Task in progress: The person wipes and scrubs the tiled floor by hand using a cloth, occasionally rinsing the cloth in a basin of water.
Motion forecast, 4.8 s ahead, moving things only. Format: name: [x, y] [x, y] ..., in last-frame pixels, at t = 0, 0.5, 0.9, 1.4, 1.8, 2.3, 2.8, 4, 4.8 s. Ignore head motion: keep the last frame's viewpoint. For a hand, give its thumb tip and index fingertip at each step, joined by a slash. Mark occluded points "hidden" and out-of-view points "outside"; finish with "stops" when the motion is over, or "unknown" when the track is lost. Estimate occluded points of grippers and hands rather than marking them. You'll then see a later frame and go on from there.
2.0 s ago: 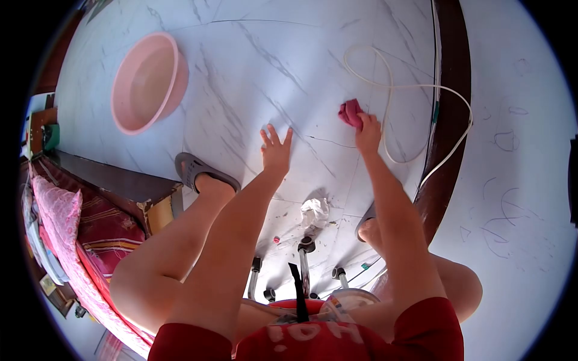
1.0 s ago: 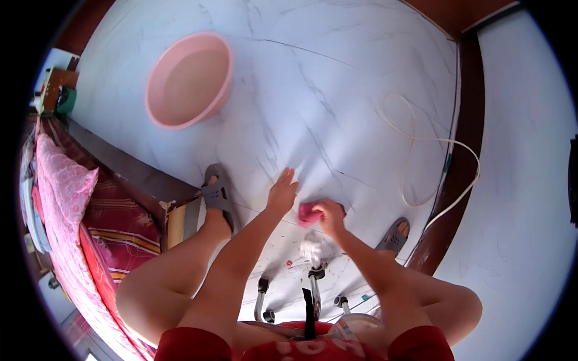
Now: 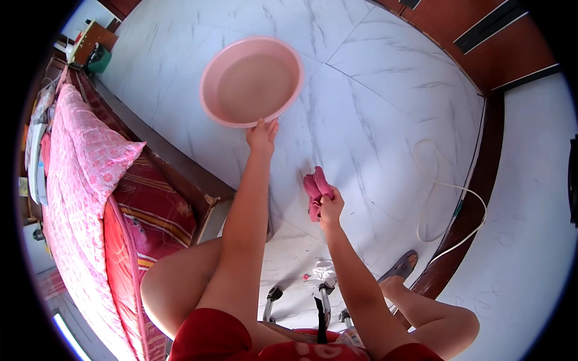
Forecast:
magenta cleaning cloth: [316, 190] [345, 213] [398, 221] [327, 239] [377, 236] [331, 271] [318, 286] [297, 187] [290, 252]
pink plastic basin: [252, 82] [275, 104] [327, 142] [381, 172] [388, 175] stops
crumpled white tissue: [324, 272] [324, 272] [324, 272] [324, 272] [324, 272] [324, 272] [298, 287] [292, 302] [292, 302]
left hand: [261, 118]/[263, 117] [289, 148]/[288, 144] [330, 196]/[328, 190] [383, 222]/[381, 217] [375, 234]/[371, 229] [288, 264]/[287, 235] [285, 265]/[289, 235] [264, 258]/[251, 227] unknown
right hand: [323, 198]/[323, 186] [350, 222]/[353, 210] [398, 227]/[405, 220] [330, 245]/[332, 239] [381, 239]/[391, 225] [334, 275]/[333, 272] [319, 297]/[318, 293] [300, 198]/[294, 189] [298, 262]/[293, 258]

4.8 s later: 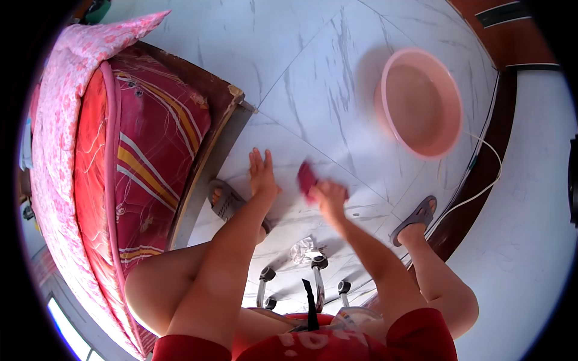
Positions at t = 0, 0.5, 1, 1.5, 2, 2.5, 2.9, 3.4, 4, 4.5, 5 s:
magenta cleaning cloth: [311, 183] [319, 83] [323, 192] [343, 225] [368, 284] [357, 324] [359, 307] [360, 322] [357, 329] [315, 322] [349, 254]
right hand: [319, 196]/[313, 191] [315, 97]/[313, 83] [329, 186]/[322, 184] [344, 235]/[350, 219] [400, 286]/[396, 284] [382, 329]/[379, 323] [414, 309]/[417, 302] [402, 336]/[409, 330] [411, 320]/[411, 314] [322, 331]/[316, 326] [359, 256]/[360, 247]

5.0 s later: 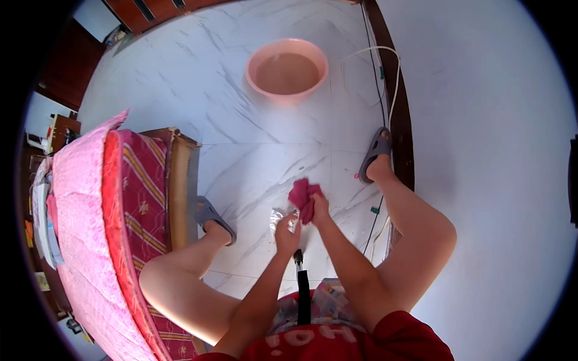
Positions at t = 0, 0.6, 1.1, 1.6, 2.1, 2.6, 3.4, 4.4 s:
magenta cleaning cloth: [303, 198] [300, 142] [305, 126] [283, 216] [314, 185] [345, 137] [364, 188] [276, 216]
left hand: [298, 222]/[294, 217] [262, 205]/[245, 185] [263, 206]/[244, 186] [261, 211]/[245, 185] stops
right hand: [311, 194]/[309, 188] [299, 153]/[298, 142] [311, 132]/[304, 127] [283, 219]/[283, 220] [315, 193]/[312, 187] [348, 147]/[345, 139] [361, 199]/[364, 188] [278, 220]/[274, 218]

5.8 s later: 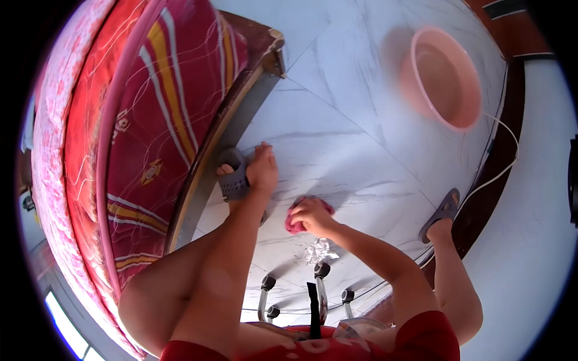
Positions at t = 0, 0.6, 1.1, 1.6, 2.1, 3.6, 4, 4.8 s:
magenta cleaning cloth: [300, 217] [277, 156] [264, 110] [266, 93] [259, 118] [331, 235] [347, 146] [337, 235]
left hand: [270, 155]/[268, 149] [258, 165]/[240, 150] [270, 183]/[241, 150] unknown
right hand: [299, 220]/[295, 221] [291, 156]/[280, 154] [265, 114]/[259, 114] [270, 95]/[265, 84] [263, 129]/[255, 125] [339, 224]/[332, 227] [344, 158]/[341, 154] [344, 231]/[336, 228]

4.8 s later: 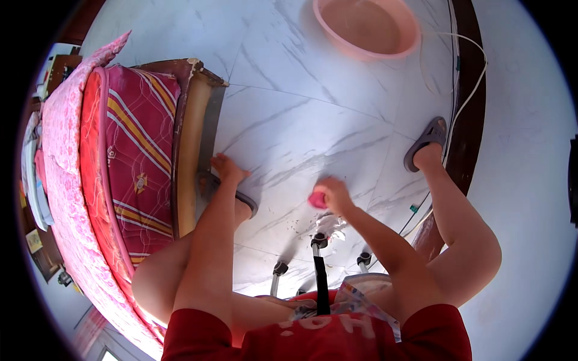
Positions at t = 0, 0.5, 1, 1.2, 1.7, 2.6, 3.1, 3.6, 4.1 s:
magenta cleaning cloth: [319, 199] [342, 172] [366, 70] [363, 68] [346, 105] [322, 200] [349, 228] [374, 181] [364, 215]
pink plastic basin: [366, 23] [366, 23] [366, 23] [365, 19] [362, 45] [346, 134] stops
left hand: [250, 174]/[216, 154] [303, 161]/[303, 168] [358, 85]/[356, 90] [354, 88]/[352, 93] [343, 141]/[342, 139] [311, 229]/[311, 227] [310, 237]/[307, 235] [298, 217]/[290, 206] [302, 219]/[291, 201]
right hand: [325, 194]/[315, 192] [354, 165]/[344, 165] [383, 51]/[381, 57] [379, 51]/[375, 59] [364, 87]/[361, 95] [338, 184]/[336, 191] [373, 225]/[357, 214] [366, 188]/[371, 177] [372, 221]/[369, 214]

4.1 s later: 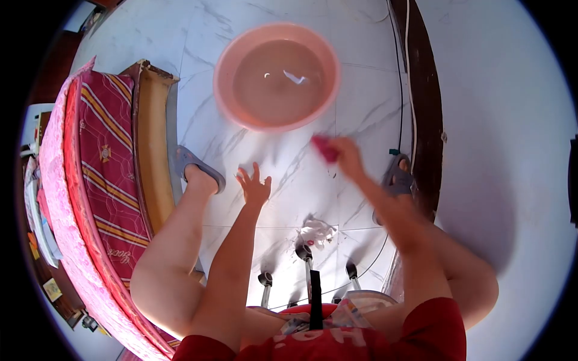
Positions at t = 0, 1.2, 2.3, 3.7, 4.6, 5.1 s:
magenta cleaning cloth: [325, 148] [327, 168] [355, 180] [321, 179] [368, 118] [381, 160]
left hand: [270, 179]/[254, 165] [306, 183]/[292, 142] [307, 183]/[290, 142] [304, 182]/[290, 143] [305, 181]/[291, 142] [302, 185]/[290, 151]
right hand: [339, 154]/[330, 145] [336, 177]/[331, 182] [355, 170]/[354, 167] [330, 184]/[327, 189] [374, 132]/[373, 121] [379, 164]/[381, 164]

